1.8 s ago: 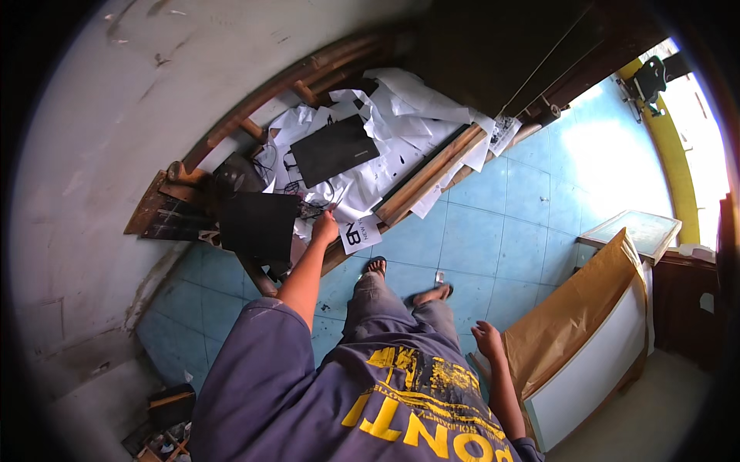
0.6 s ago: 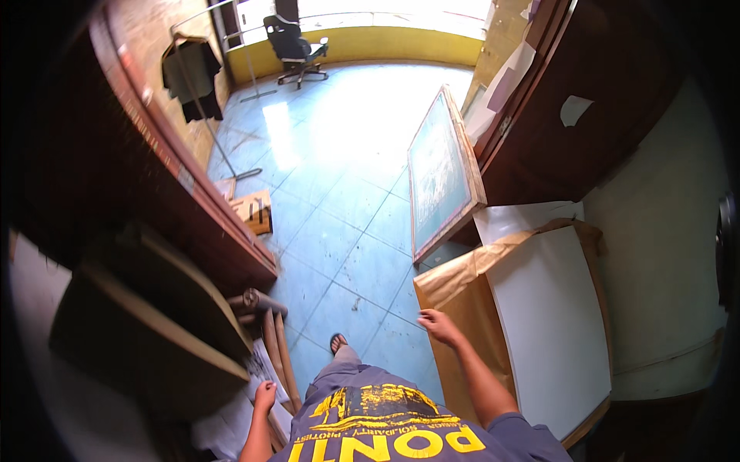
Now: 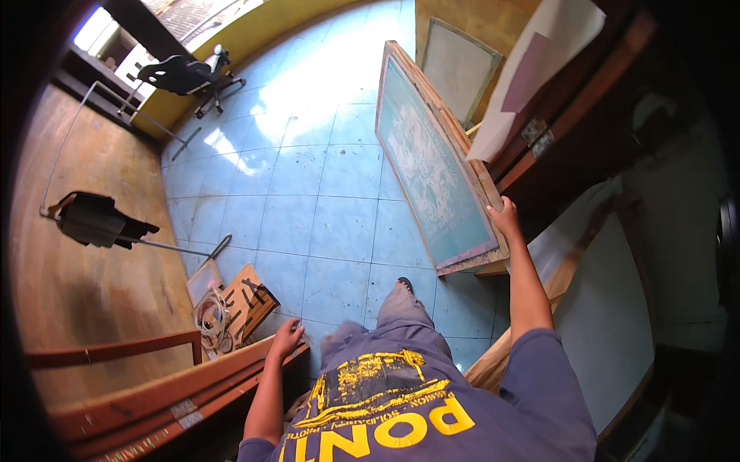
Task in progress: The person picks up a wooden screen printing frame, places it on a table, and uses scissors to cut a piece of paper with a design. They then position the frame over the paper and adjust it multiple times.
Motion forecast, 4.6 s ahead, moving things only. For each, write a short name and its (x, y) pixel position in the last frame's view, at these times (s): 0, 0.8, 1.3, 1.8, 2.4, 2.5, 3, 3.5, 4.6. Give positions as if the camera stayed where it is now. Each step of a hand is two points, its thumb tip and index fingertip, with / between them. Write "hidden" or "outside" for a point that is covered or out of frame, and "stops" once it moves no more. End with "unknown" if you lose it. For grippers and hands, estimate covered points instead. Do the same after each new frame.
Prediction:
large wooden screen printing frame: (434, 167) (374, 177) (362, 209) (377, 263) (423, 356) (434, 379) (486, 452) outside outside
left hand: (303, 328)/(298, 320) (287, 138)/(294, 117) (314, 128)/(333, 123) (325, 180)/(349, 182) (398, 368)/(406, 344) (414, 390)/(422, 364) outside/(491, 453) outside outside
right hand: (487, 207)/(503, 196) (373, 234)/(391, 220) (342, 219)/(363, 209) (325, 335)/(356, 355) (293, 397)/(299, 413) (315, 429)/(321, 443) outside outside outside

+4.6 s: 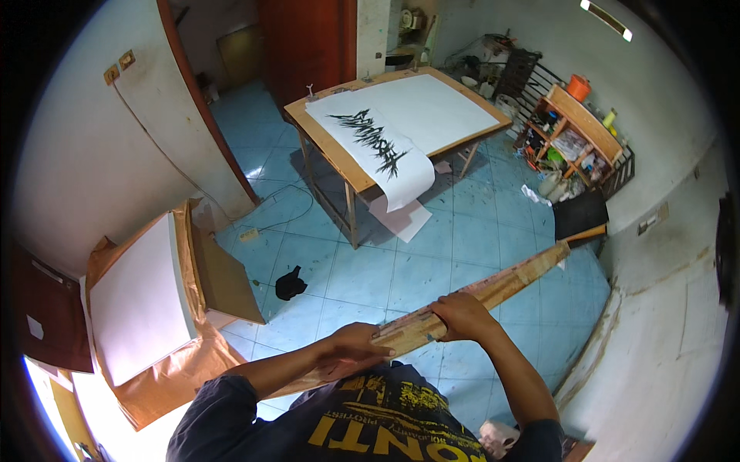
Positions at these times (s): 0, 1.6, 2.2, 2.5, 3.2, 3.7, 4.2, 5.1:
large wooden screen printing frame: (422, 323) (483, 245) (453, 239) (440, 226) (424, 218) (382, 233) stops
paper with black lettering design: (372, 141) (369, 144) (365, 148) (365, 148) (365, 148) (365, 145) (361, 149) (367, 178)
left hand: (391, 356)/(376, 345) (402, 178)/(386, 162) (436, 222)/(429, 211) (425, 216)/(418, 205) (430, 211)/(412, 197) (469, 338)/(463, 355) (481, 364)/(478, 374) (413, 235)/(403, 244)
right hand: (439, 335)/(439, 318) (520, 217)/(512, 206) (498, 203)/(491, 193) (482, 191)/(471, 181) (462, 180)/(451, 171) (428, 165)/(428, 160) (406, 157)/(408, 158) (404, 207)/(402, 209)

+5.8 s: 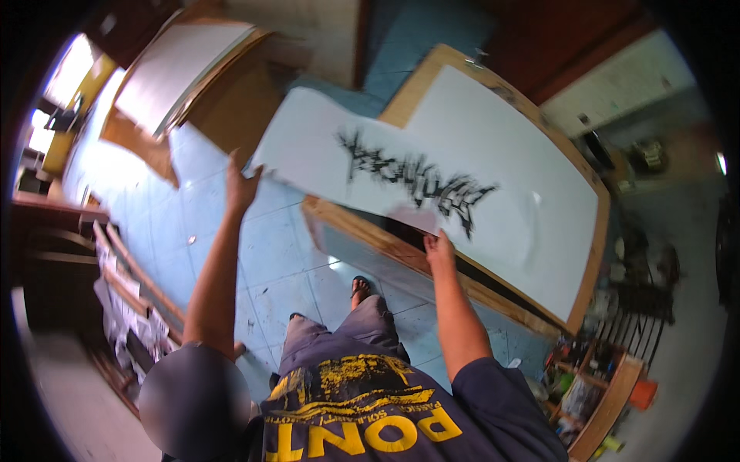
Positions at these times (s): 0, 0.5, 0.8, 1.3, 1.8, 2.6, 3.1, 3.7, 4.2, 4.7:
paper with black lettering design: (399, 173) (458, 161) (453, 166) (453, 166) (453, 166) (453, 166) (453, 166) (453, 166) (441, 205) (442, 203)
red-handled scissors: hidden (164, 334) (164, 334) (164, 334) (158, 338) (202, 312) (392, 347) (491, 339) (536, 287) (541, 285)
left hand: (270, 169)/(249, 151) (241, 356)/(231, 352) (197, 353)/(197, 355) (170, 331)/(171, 339) (172, 331)/(171, 336) (205, 339)/(214, 324) (358, 370)/(374, 357) (458, 287)/(463, 266) (449, 272)/(451, 247) (460, 262)/(453, 253)
right hand: (445, 229)/(443, 230) (488, 236)/(482, 246) (361, 242)/(371, 246) (228, 244)/(235, 244) (221, 284)/(225, 281) (206, 339)/(212, 315) (360, 353)/(396, 347) (478, 337)/(475, 338) (519, 285)/(527, 291) (527, 281)/(529, 284)

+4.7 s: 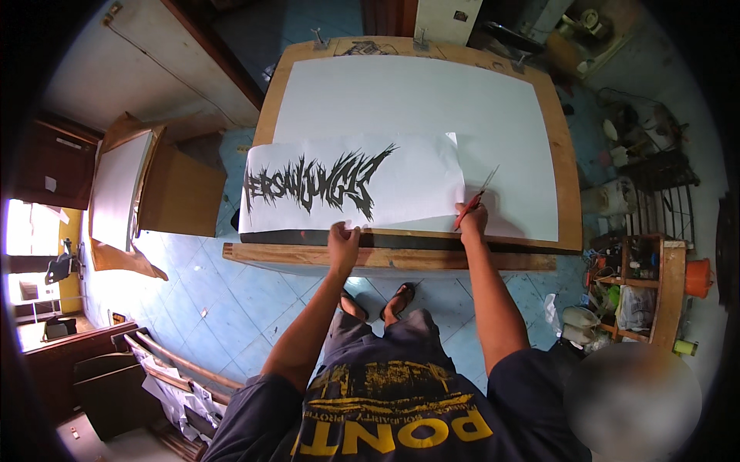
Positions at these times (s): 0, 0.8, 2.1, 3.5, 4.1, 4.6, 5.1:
paper with black lettering design: (345, 182) (349, 186) (346, 196) (333, 204) stops
red-handled scissors: (475, 201) (414, 261) (421, 238) (430, 208) (436, 197) (476, 285) (546, 330)
blank white paper offcut: hidden hidden hidden (447, 230) (447, 230) (461, 243) (568, 308)
left hand: (364, 228)/(356, 223) (388, 220)/(392, 227) (384, 239)/(384, 239) (378, 253)/(381, 263) (376, 257)/(380, 266) (373, 254)/(375, 257) (376, 254)/(378, 258)
right hand: (462, 206)/(469, 208) (412, 255)/(407, 279) (420, 227)/(409, 248) (431, 195)/(417, 206) (435, 187)/(428, 205) (470, 268)/(472, 279) (539, 317)/(538, 319)

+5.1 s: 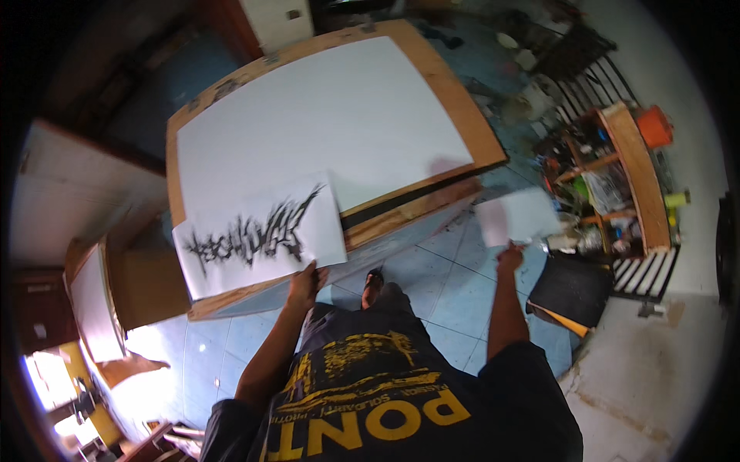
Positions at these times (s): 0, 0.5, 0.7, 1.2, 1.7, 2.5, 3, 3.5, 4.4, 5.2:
paper with black lettering design: (257, 239) (283, 228) (288, 227) (331, 188) (323, 186) (326, 190) (323, 194) (323, 196) (326, 191) (308, 194)
red-handled scissors: (512, 247) (395, 234) (407, 221) (458, 127) (306, 284) (286, 259) (279, 252) (276, 244) (265, 230) (357, 256)
blank white paper offcut: (517, 217) (599, 242) (599, 242) hidden hidden hidden hidden hidden hidden hidden
blank white paper offcut: hidden hidden hidden hidden hidden hidden hidden hidden (276, 252) (278, 323)
left hand: (312, 262)/(316, 265) (357, 261)/(363, 268) (308, 259)/(323, 258) (263, 259)/(269, 261) (267, 255)/(271, 262) (277, 265)/(281, 270) (275, 270)/(278, 277) (275, 275)/(279, 280) (275, 285)/(280, 290) (268, 369)/(266, 376)
right hand: (500, 239)/(500, 241) (382, 238)/(385, 236) (396, 229)/(400, 222) (448, 131)/(458, 132) (299, 277)/(315, 299) (280, 255)/(290, 277) (273, 246)/(282, 266) (267, 241)/(278, 255) (253, 224)/(258, 235) (342, 257)/(354, 262)

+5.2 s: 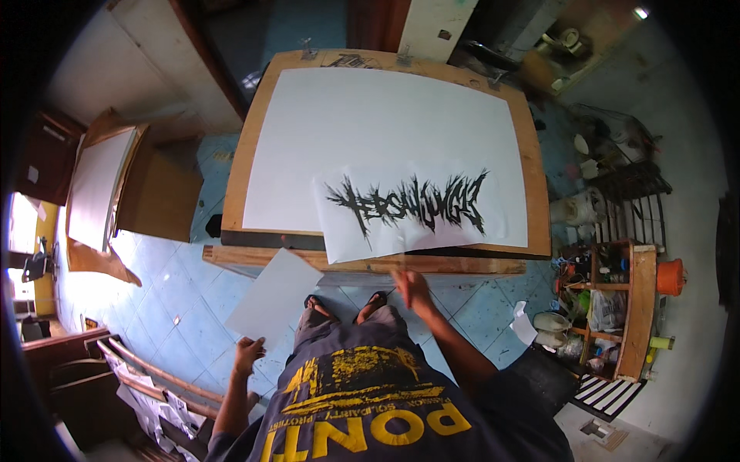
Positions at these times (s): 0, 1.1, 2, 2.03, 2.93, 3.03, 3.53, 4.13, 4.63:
paper with black lettering design: (407, 208) (407, 208) (407, 208) (407, 208) (407, 208) (407, 208) (407, 208) (413, 204) (332, 155)
red-handled scissors: (405, 281) (281, 313) (219, 455) (218, 454) (207, 446) (207, 446) hidden hidden hidden
blank white paper offcut: (275, 297) (233, 240) (233, 240) (233, 240) (233, 240) (233, 240) (233, 240) hidden hidden
left hand: (261, 339)/(255, 344) (278, 347)/(279, 340) (223, 447)/(221, 455) (221, 448)/(218, 456) (226, 437)/(217, 443) (234, 430)/(226, 434) (285, 327)/(277, 316) (343, 226)/(325, 226) (288, 211)/(289, 209)
right hand: (391, 274)/(396, 283) (285, 324)/(296, 317) (283, 368)/(289, 364) (291, 371)/(297, 366) (306, 406)/(315, 400) (331, 404)/(339, 397) (406, 354)/(406, 356) (424, 365)/(419, 364) (469, 328)/(468, 329)

